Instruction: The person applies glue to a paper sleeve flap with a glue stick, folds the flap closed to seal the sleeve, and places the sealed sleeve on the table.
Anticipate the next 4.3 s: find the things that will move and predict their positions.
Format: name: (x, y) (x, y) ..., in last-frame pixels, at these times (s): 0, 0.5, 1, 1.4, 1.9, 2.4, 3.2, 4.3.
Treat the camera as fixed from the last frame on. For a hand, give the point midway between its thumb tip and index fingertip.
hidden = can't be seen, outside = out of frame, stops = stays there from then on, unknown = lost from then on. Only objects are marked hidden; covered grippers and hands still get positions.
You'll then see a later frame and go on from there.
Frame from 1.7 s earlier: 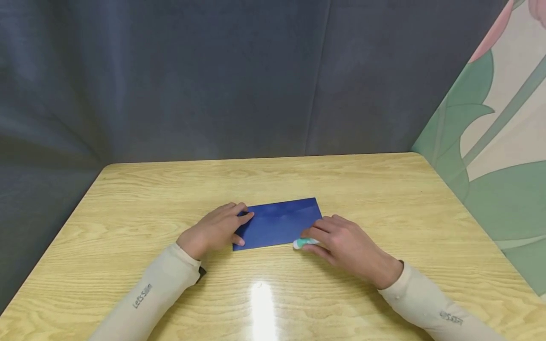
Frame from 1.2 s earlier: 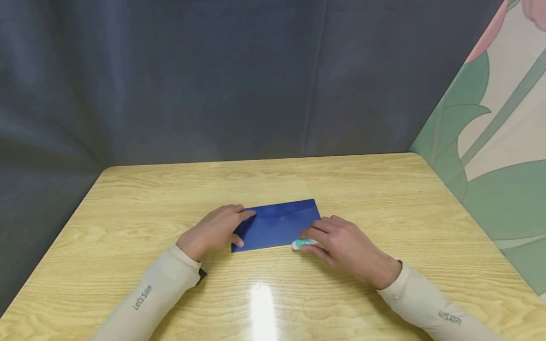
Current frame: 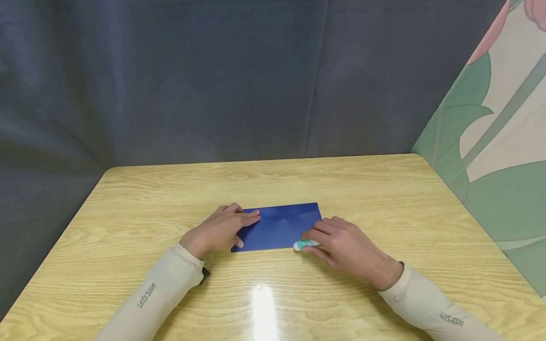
left hand: (259, 232) (257, 229) (267, 225) (278, 230) (283, 227) (284, 222) (287, 221) (272, 222)

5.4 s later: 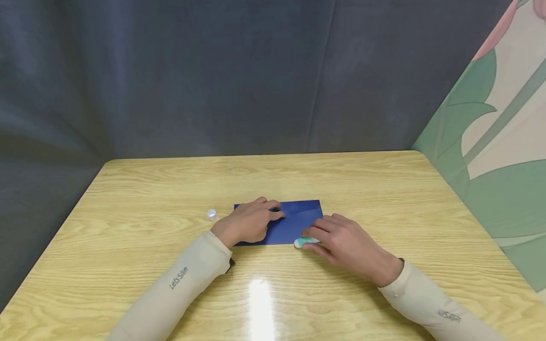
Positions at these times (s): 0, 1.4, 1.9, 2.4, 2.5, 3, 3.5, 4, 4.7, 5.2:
left hand: (283, 218) (284, 216) (286, 218) (280, 216) (281, 216) (260, 214) (252, 216) (254, 218) (259, 216) (262, 217)

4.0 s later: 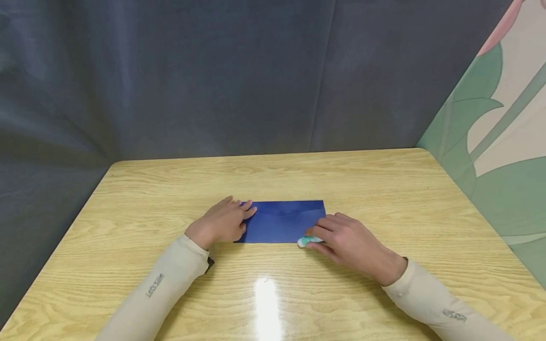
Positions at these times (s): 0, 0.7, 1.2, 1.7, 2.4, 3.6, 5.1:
green and white glue stick: (311, 241) (312, 241) (313, 241) (312, 240) (312, 241) (312, 241) (295, 244)
left hand: (257, 217) (262, 216) (265, 216) (278, 223) (284, 219) (267, 237) (291, 248)

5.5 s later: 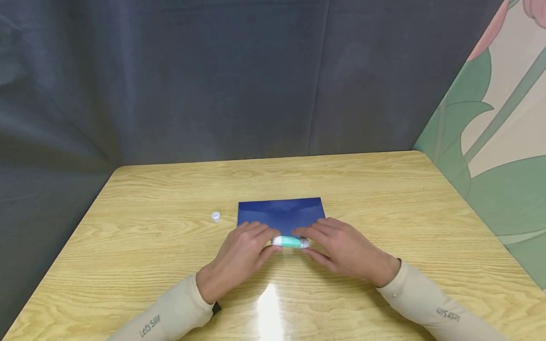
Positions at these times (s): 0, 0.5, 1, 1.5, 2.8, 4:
right hand: (305, 243) (305, 241) (305, 242) (307, 246) (316, 247) (318, 243)

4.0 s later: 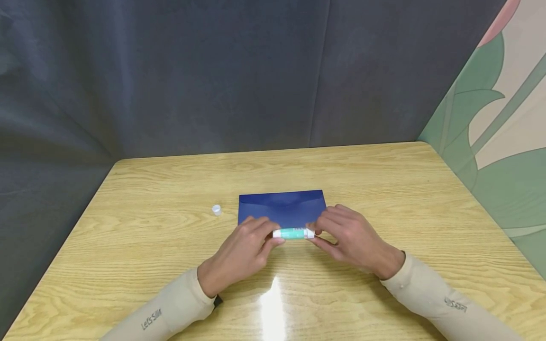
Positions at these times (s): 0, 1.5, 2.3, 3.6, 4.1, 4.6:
right hand: (318, 238) (316, 235) (313, 236) (315, 239) (310, 238) (303, 240)

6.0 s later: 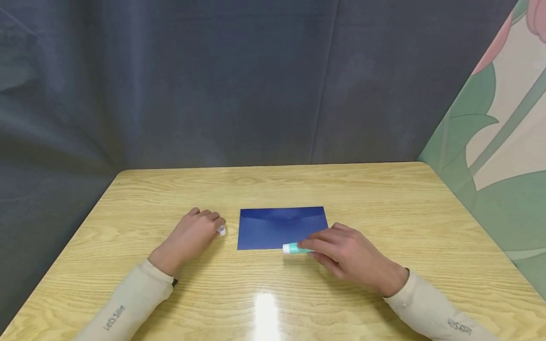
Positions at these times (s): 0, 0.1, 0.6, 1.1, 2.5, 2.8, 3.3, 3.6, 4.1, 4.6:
green and white glue stick: (302, 248) (302, 248) (302, 247) (301, 247) (294, 253) (294, 254) (296, 256) (294, 253) (296, 254) (294, 258)
small white glue cap: (222, 230) (224, 232) (244, 241) (257, 245) (273, 255) (273, 255) (275, 257) (273, 253) (275, 256) (275, 259)
left hand: (226, 228) (229, 231) (246, 247) (266, 250) (280, 259) (280, 259) (281, 262) (279, 259) (277, 264) (276, 266)

